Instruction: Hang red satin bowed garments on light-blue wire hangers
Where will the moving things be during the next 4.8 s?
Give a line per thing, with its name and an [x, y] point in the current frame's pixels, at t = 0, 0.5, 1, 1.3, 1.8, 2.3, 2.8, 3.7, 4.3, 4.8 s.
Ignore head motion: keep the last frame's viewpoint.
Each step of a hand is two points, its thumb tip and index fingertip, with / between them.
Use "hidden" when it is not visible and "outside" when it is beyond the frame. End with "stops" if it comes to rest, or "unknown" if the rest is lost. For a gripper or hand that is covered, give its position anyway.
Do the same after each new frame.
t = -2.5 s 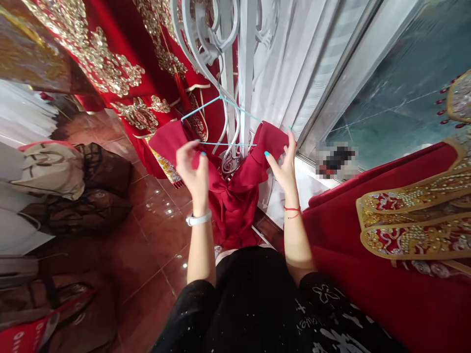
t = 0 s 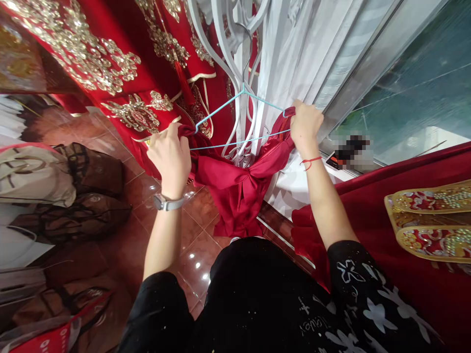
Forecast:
red satin bowed garment: [241, 184] [243, 186] [240, 205] [238, 207] [240, 205] [244, 217] [224, 225] [237, 214] [241, 211] [239, 205]
light-blue wire hanger: [244, 102] [251, 101] [251, 101] [251, 101] [251, 101] [251, 101] [251, 101] [234, 111] [233, 115] [250, 110]
left hand: [182, 141]/[182, 129] [169, 146]/[162, 129] [190, 173]/[194, 163] [193, 175]/[196, 168] [171, 185]/[171, 180] [201, 191]/[201, 189] [188, 208]/[189, 197] [186, 207]/[192, 210] [184, 200]/[184, 194] unknown
right hand: [296, 113]/[289, 110] [303, 141]/[296, 135] unknown

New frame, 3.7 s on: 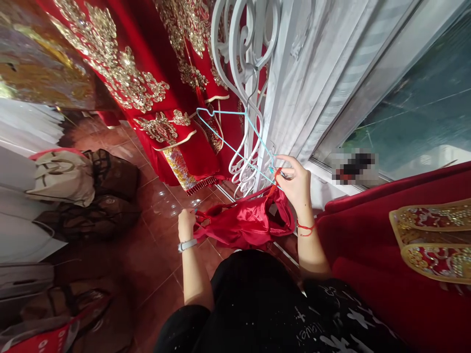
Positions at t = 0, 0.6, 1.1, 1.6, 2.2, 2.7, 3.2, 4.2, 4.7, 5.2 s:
red satin bowed garment: [241, 223] [245, 219] [244, 212] [247, 206] [251, 204] [249, 218] [243, 211] [250, 211] [246, 206] [252, 199]
light-blue wire hanger: [244, 127] [242, 131] [258, 126] [259, 126] [252, 122] [247, 124] [255, 125] [252, 124] stops
left hand: [193, 212]/[198, 216] [192, 205]/[193, 200] unknown
right hand: [277, 174]/[272, 161] [289, 168]/[285, 162] [301, 149]/[303, 150] [306, 139]/[307, 144] [298, 144]/[296, 132] [210, 165]/[208, 157] [226, 172]/[221, 174] [226, 172]/[217, 172] [222, 173]/[216, 172] [291, 186]/[292, 182]

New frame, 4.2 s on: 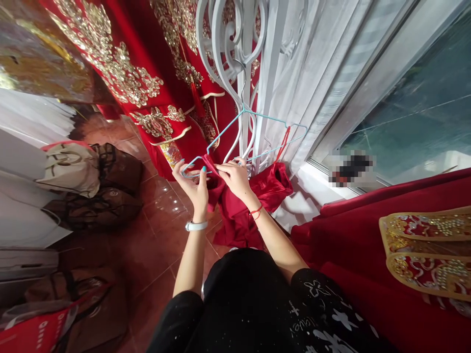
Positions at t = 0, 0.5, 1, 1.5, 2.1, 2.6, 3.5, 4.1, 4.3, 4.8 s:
red satin bowed garment: [239, 209] [235, 204] [244, 197] [250, 197] [248, 198] [242, 197] [231, 197] [243, 195] [249, 194] [260, 190]
left hand: [203, 164]/[185, 156] [201, 159]/[203, 151] [206, 155]/[202, 152] [204, 154]/[199, 153] [203, 154]/[200, 152] [194, 170]/[180, 152] [201, 150]/[203, 141] [217, 153]/[219, 136] [271, 158]/[276, 142] [283, 148]/[284, 148]
right hand: [218, 169]/[208, 168] [214, 170]/[207, 168] [285, 187]/[287, 182] [323, 161]/[324, 157] [288, 141]/[290, 137] [283, 141]/[278, 135] [204, 157]/[197, 156] [307, 165]/[297, 160] [309, 162]/[302, 164] [309, 134]/[303, 142]

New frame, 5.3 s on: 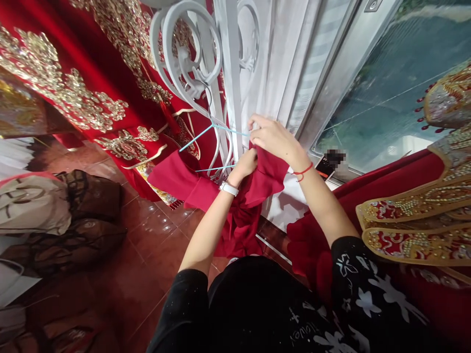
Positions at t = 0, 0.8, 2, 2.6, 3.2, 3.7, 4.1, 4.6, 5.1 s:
red satin bowed garment: [244, 201] [236, 201] [223, 208] [222, 200] [222, 219] [222, 232] [224, 241] [234, 244] [226, 229]
left hand: [260, 157]/[267, 159] [234, 169]/[237, 165] [180, 168]/[173, 149] [151, 163]/[150, 148] [147, 198]/[149, 189] [176, 211]/[178, 203] [179, 212]/[181, 204] [232, 212]/[242, 206] [199, 212]/[202, 208]
right hand: [251, 135]/[251, 144] [284, 164]/[286, 155] [266, 153]/[261, 141] [275, 141]/[264, 132] [278, 168]/[275, 167] unknown

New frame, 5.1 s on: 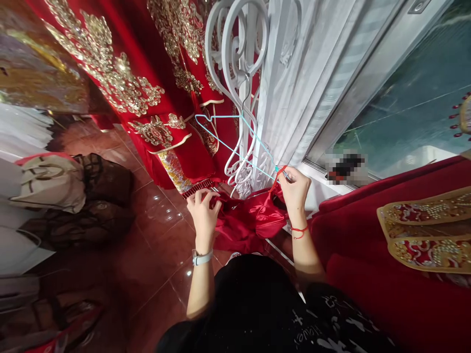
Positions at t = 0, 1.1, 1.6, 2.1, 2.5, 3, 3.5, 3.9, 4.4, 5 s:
red satin bowed garment: [243, 219] [247, 218] [244, 210] [245, 205] [248, 205] [240, 214] [236, 209] [237, 205] [239, 206] [245, 203]
light-blue wire hanger: [240, 131] [240, 132] [250, 130] [250, 128] [244, 127] [243, 127] [246, 126] [247, 125] [244, 125] [240, 127]
left hand: [216, 200]/[219, 197] [201, 211]/[207, 212] [185, 182]/[155, 163] [210, 155]/[186, 121] [199, 174]/[205, 155] [211, 209]/[209, 207] [178, 175]/[173, 169] [210, 160]/[212, 143] [202, 182]/[193, 168] [208, 154]/[208, 152]
right hand: [281, 173]/[278, 179] [282, 167]/[281, 161] [290, 144]/[295, 148] [285, 140]/[292, 142] [287, 145]/[284, 137] [211, 168]/[206, 162] [220, 171]/[215, 173] [221, 174]/[215, 173] [221, 171]/[215, 172] [288, 193]/[290, 189]

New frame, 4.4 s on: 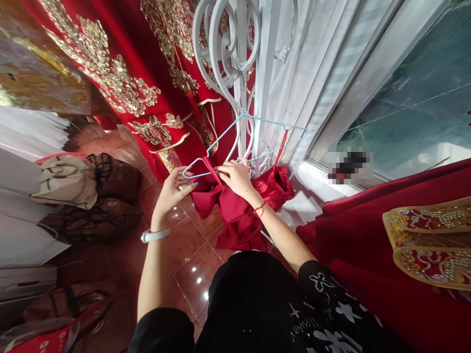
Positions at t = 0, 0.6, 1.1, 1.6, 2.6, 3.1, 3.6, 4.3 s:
red satin bowed garment: [237, 207] [244, 204] [251, 204] [255, 201] [238, 202] [237, 201] [243, 201] [252, 192]
left hand: [198, 183]/[191, 168] [205, 154]/[206, 152] [205, 153]/[205, 152] [209, 154]/[209, 153] [197, 181]/[184, 168] [204, 161]/[195, 134] [213, 145]/[215, 145] [211, 140]/[211, 150]
right hand: [218, 172]/[213, 172] [289, 193]/[292, 190] [317, 168]/[319, 166] [300, 138]/[298, 134] [205, 161]/[204, 160] [206, 164]/[204, 165] [245, 158]/[236, 152] [311, 138]/[304, 135]

